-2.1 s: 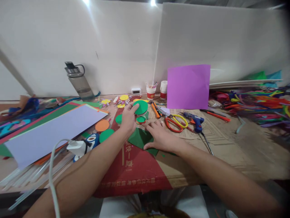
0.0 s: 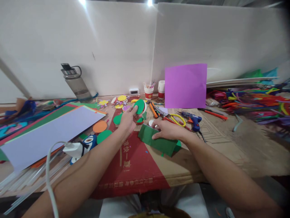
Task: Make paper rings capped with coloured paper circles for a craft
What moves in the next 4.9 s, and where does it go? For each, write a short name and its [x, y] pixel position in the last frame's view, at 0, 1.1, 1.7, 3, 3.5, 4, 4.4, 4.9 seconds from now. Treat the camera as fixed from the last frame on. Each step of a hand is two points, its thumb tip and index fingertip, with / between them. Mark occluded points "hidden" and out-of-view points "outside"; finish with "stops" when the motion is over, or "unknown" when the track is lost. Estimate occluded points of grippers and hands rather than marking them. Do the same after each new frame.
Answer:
white paper ring with wide green cap: [140, 108] [150, 111] [153, 116] [121, 130] stops
white paper ring with green inside: [104, 137] [104, 137] [104, 137] [104, 137] [104, 137] [105, 132] [155, 99] [148, 113]
red paper ring with green cap: hidden hidden hidden hidden hidden [104, 130] [157, 98] [152, 112]
left hand: [139, 106]/[138, 107] [148, 109]/[149, 105] [153, 116]/[155, 111] [167, 161]/[164, 156] [166, 158]/[165, 156] unknown
right hand: [152, 139]/[152, 132] [152, 119]/[151, 104] [155, 115]/[154, 110] [128, 124]/[128, 123] [113, 134]/[111, 122] [107, 142]/[103, 127] [151, 105]/[154, 93] [148, 119]/[150, 104]

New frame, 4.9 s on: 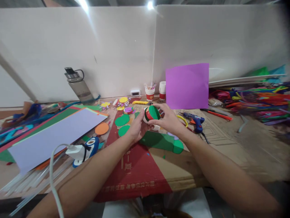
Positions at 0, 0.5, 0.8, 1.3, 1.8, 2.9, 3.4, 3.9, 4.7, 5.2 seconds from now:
white paper ring with green inside: [149, 115] [141, 116] [140, 115] [142, 113] [138, 113] [139, 110] [140, 110] [140, 108] [139, 107] [138, 106]
red paper ring with green cap: [153, 113] [156, 112] [158, 114] [154, 122] [153, 135] stops
red-handled scissors: hidden hidden hidden hidden hidden [173, 117] [167, 104] [164, 109] [158, 117] [157, 117]
left hand: [144, 108]/[153, 113] [133, 105]/[147, 111] [135, 107]/[144, 110] [139, 110]/[142, 105] [130, 104]/[140, 110] [134, 104]/[140, 110] [135, 103]/[142, 106] [132, 101]/[142, 106] [132, 102]/[140, 106] unknown
right hand: [149, 121]/[151, 106] [158, 106]/[157, 114] [158, 109]/[155, 114] [156, 117]/[151, 116] [153, 127]/[152, 129] [174, 116]/[174, 108] [166, 108]/[163, 98] unknown

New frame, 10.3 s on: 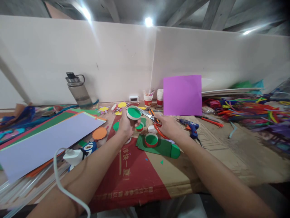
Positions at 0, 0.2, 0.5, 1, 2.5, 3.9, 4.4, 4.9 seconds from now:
thin white paper strip: hidden hidden hidden hidden [148, 126] [146, 131] [152, 133] [151, 136]
left hand: [125, 105]/[135, 113] [127, 105]/[138, 114] [126, 105]/[139, 113] [125, 105]/[136, 110] [128, 106]/[138, 113] [127, 105]/[137, 113] [124, 104]/[136, 116] [128, 105]/[141, 115]

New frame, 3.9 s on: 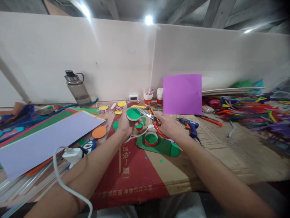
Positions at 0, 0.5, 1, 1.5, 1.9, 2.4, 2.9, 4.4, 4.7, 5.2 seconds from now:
white paper ring with green inside: [133, 114] [133, 115] [135, 117] [134, 117] [134, 117] [134, 116] [135, 114] [139, 118] [142, 124] [142, 126]
red-handled scissors: [154, 120] [154, 120] [154, 121] [154, 121] [154, 121] [155, 121] [161, 123] [166, 116] [165, 119] [166, 116]
thin white paper strip: [146, 130] [152, 132] [151, 135] [148, 133] [148, 129] [148, 124] [148, 126] [145, 133] [145, 133] [147, 130]
left hand: [127, 104]/[137, 112] [124, 103]/[136, 115] [127, 104]/[141, 114] [127, 104]/[139, 114] [129, 105]/[138, 116] [127, 104]/[139, 112] [131, 110]/[136, 109] [136, 109]/[141, 113] [142, 115]/[141, 122] [142, 118]/[143, 118]
right hand: [156, 123]/[152, 115] [157, 123]/[153, 117] [157, 123]/[152, 116] [157, 123]/[154, 119] [158, 124]/[153, 119] [156, 123]/[151, 114] [166, 114]/[157, 106] [160, 115]/[161, 111] [160, 118]/[162, 114] [158, 116]/[160, 113]

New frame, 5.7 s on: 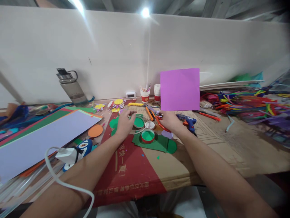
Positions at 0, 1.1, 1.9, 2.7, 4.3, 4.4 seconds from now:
red-handled scissors: [159, 121] [157, 123] [157, 131] [157, 131] hidden hidden
thin white paper strip: [145, 127] [143, 127] [143, 124] [144, 124] [126, 135] [111, 181]
small lilac and green paper scraps: hidden [159, 115] hidden [160, 110] hidden [124, 108]
right hand: [158, 118]/[158, 117] [153, 120]/[154, 113] [143, 111]/[139, 111] [160, 109]/[161, 108] [142, 141]/[141, 141] [139, 176]/[139, 176]

